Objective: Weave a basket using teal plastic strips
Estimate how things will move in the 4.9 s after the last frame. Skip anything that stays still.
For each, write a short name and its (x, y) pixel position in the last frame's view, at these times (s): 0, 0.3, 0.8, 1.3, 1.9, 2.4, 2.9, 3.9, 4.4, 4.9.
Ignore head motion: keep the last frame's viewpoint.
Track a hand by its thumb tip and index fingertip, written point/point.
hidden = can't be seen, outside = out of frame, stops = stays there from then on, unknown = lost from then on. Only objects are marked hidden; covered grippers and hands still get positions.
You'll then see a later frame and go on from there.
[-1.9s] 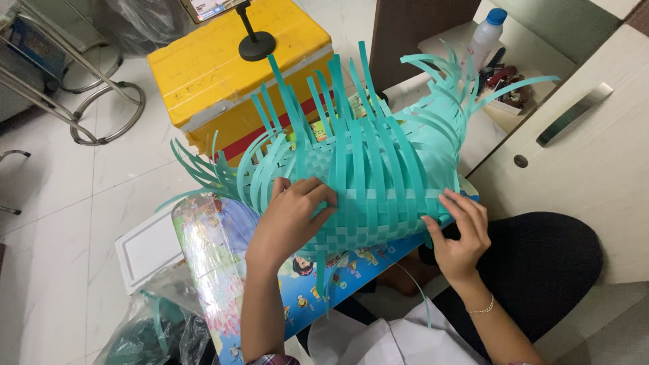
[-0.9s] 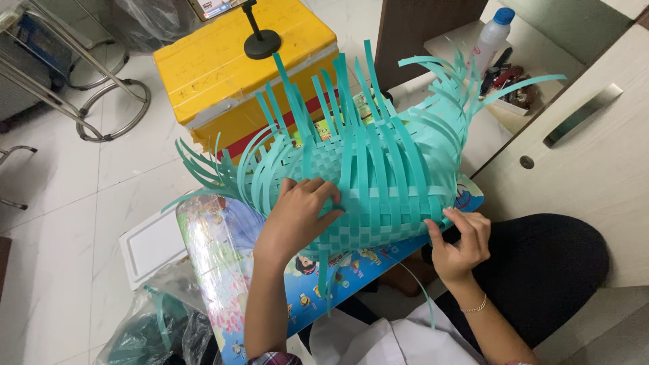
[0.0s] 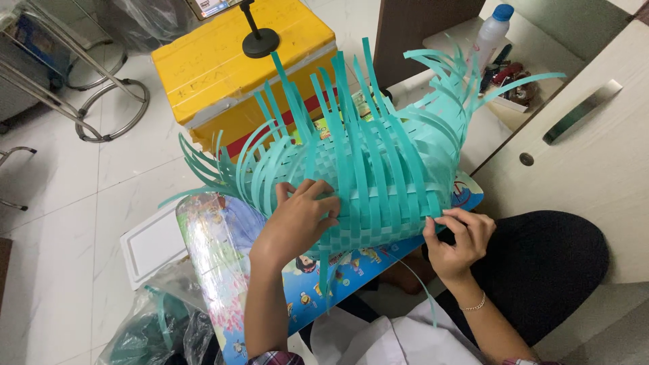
teal woven plastic-strip basket: (356, 179) (352, 183) (346, 185) stops
left hand: (335, 222)/(329, 222) (336, 235)/(327, 237) (333, 240)/(324, 246) (335, 237)/(326, 248) (348, 239)/(337, 251) (350, 241)/(339, 251) (348, 249)/(342, 251) (329, 234)/(337, 217) (321, 241)/(330, 214) (319, 217)/(326, 178)
right hand: (425, 213)/(437, 220) (437, 214)/(443, 214) (444, 209)/(443, 194) (425, 216)/(443, 203) (420, 211)/(432, 186) (411, 211)/(408, 195) (355, 232)/(343, 220) (351, 228)/(344, 226) (346, 226)/(344, 225) (347, 221)/(343, 224)

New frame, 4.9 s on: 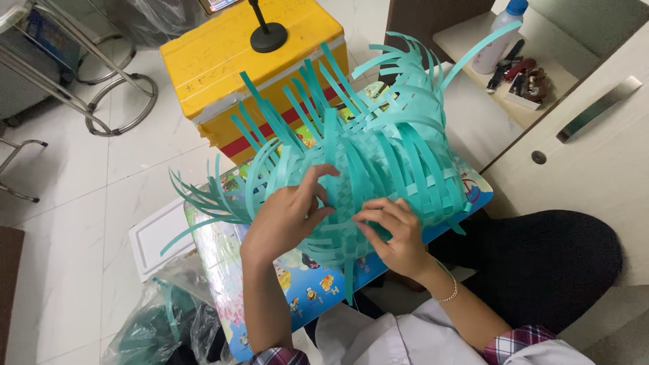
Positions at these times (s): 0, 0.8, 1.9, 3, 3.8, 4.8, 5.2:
teal woven plastic-strip basket: (354, 182) (360, 180) (352, 176) (361, 165) (363, 178) (359, 183) (358, 186)
left hand: (328, 212)/(336, 173) (353, 206)/(365, 170) (353, 236)/(339, 229) (324, 196)/(320, 192) (284, 243)/(290, 249) (265, 242)/(271, 248) (263, 243)/(273, 245)
right hand: (356, 217)/(352, 219) (355, 228)/(356, 223) (353, 226)/(358, 227) (425, 207)/(438, 175) (414, 265)/(427, 241) (413, 260)/(425, 229) (420, 219)/(422, 203)

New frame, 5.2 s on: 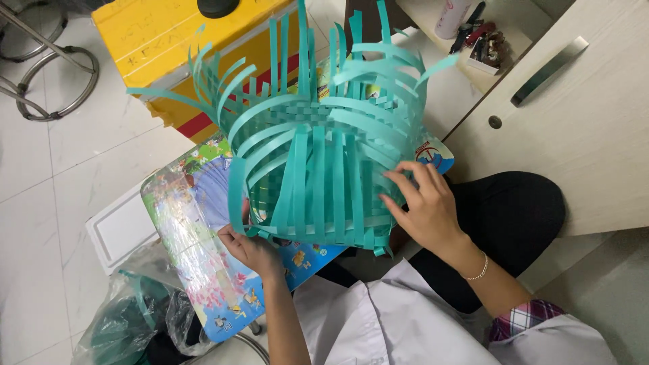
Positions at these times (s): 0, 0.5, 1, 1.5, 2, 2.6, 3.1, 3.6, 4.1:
left hand: (227, 228)/(238, 229) (232, 225)/(241, 227) (235, 224)/(245, 228) (238, 221)/(249, 227) (238, 220)/(250, 223) (238, 225)/(247, 229) (242, 221)/(250, 224) (246, 217)/(251, 222) (244, 214)/(251, 214)
right hand: (385, 192)/(387, 176) (418, 197)/(413, 192) (380, 204)/(379, 200) (415, 185)/(397, 177) (414, 193)/(405, 185) (383, 191)/(376, 185) (363, 216)/(374, 198) (387, 209)/(392, 210) (385, 208)/(385, 208)

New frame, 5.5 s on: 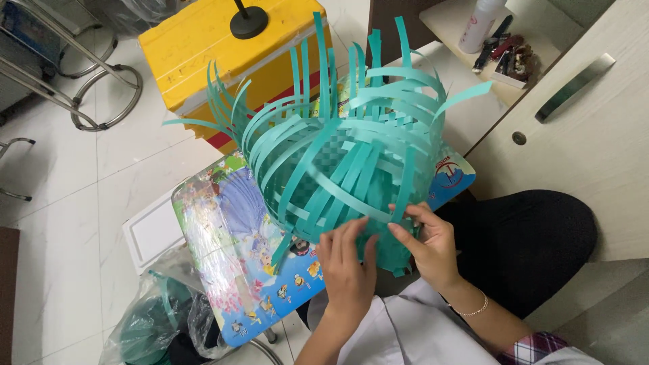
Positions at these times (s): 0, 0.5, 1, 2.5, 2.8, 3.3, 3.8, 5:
left hand: (372, 234)/(366, 222) (361, 244)/(360, 237) (356, 249)/(365, 255) (328, 225)/(327, 210) (326, 220)/(321, 208) (333, 225)/(336, 212) (331, 219)/(335, 214) (336, 217)/(331, 218)
right hand: (390, 226)/(392, 211) (392, 218)/(400, 217) (401, 213)/(407, 212) (378, 224)/(388, 217) (377, 223)/(391, 230) (426, 240)/(407, 220) (418, 231)/(414, 212) (417, 239)/(413, 220)

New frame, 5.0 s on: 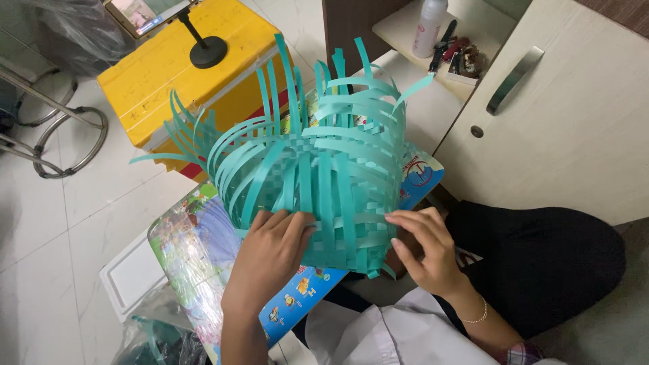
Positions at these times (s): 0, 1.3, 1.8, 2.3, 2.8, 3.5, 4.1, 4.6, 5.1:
left hand: (313, 228)/(307, 231) (304, 230)/(311, 230) (316, 230)/(318, 228) (315, 235)/(311, 234) (320, 244)/(315, 245) (317, 247)/(312, 249) (319, 250)/(316, 253) (312, 244)/(307, 252) (303, 242)/(304, 251)
right hand: (394, 238)/(387, 221) (376, 222)/(377, 206) (356, 235)/(359, 232) (378, 216)/(376, 181) (374, 233)/(364, 218) (363, 234)/(351, 221) (356, 234)/(356, 226) (357, 235)/(353, 227) (342, 251)/(351, 215)

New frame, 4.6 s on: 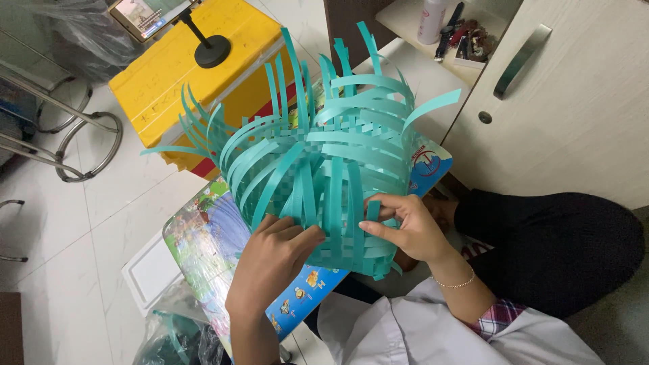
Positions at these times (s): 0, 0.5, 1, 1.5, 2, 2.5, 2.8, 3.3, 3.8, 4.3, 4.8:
teal woven plastic-strip basket: (319, 187) (316, 186) (313, 187) (312, 186) (313, 186) (319, 186) (317, 185) (322, 186) (332, 185) stops
left hand: (316, 236)/(311, 244) (307, 235)/(308, 243) (309, 239)/(309, 228) (310, 241)/(313, 215) (306, 240)/(305, 200) (289, 272)/(281, 207) (277, 284)/(272, 291) (295, 223)/(287, 190) (322, 201)/(329, 186) (327, 199)/(335, 188) (333, 201)/(340, 192)
right hand: (360, 225)/(356, 219) (346, 243)/(355, 207) (348, 240)/(350, 209) (336, 250)/(348, 200) (334, 242)/(347, 243) (342, 220)/(343, 215) (339, 220)/(344, 219) (338, 243)/(353, 233) (344, 233)/(363, 233) (339, 232)/(362, 233) (337, 234)/(354, 233)

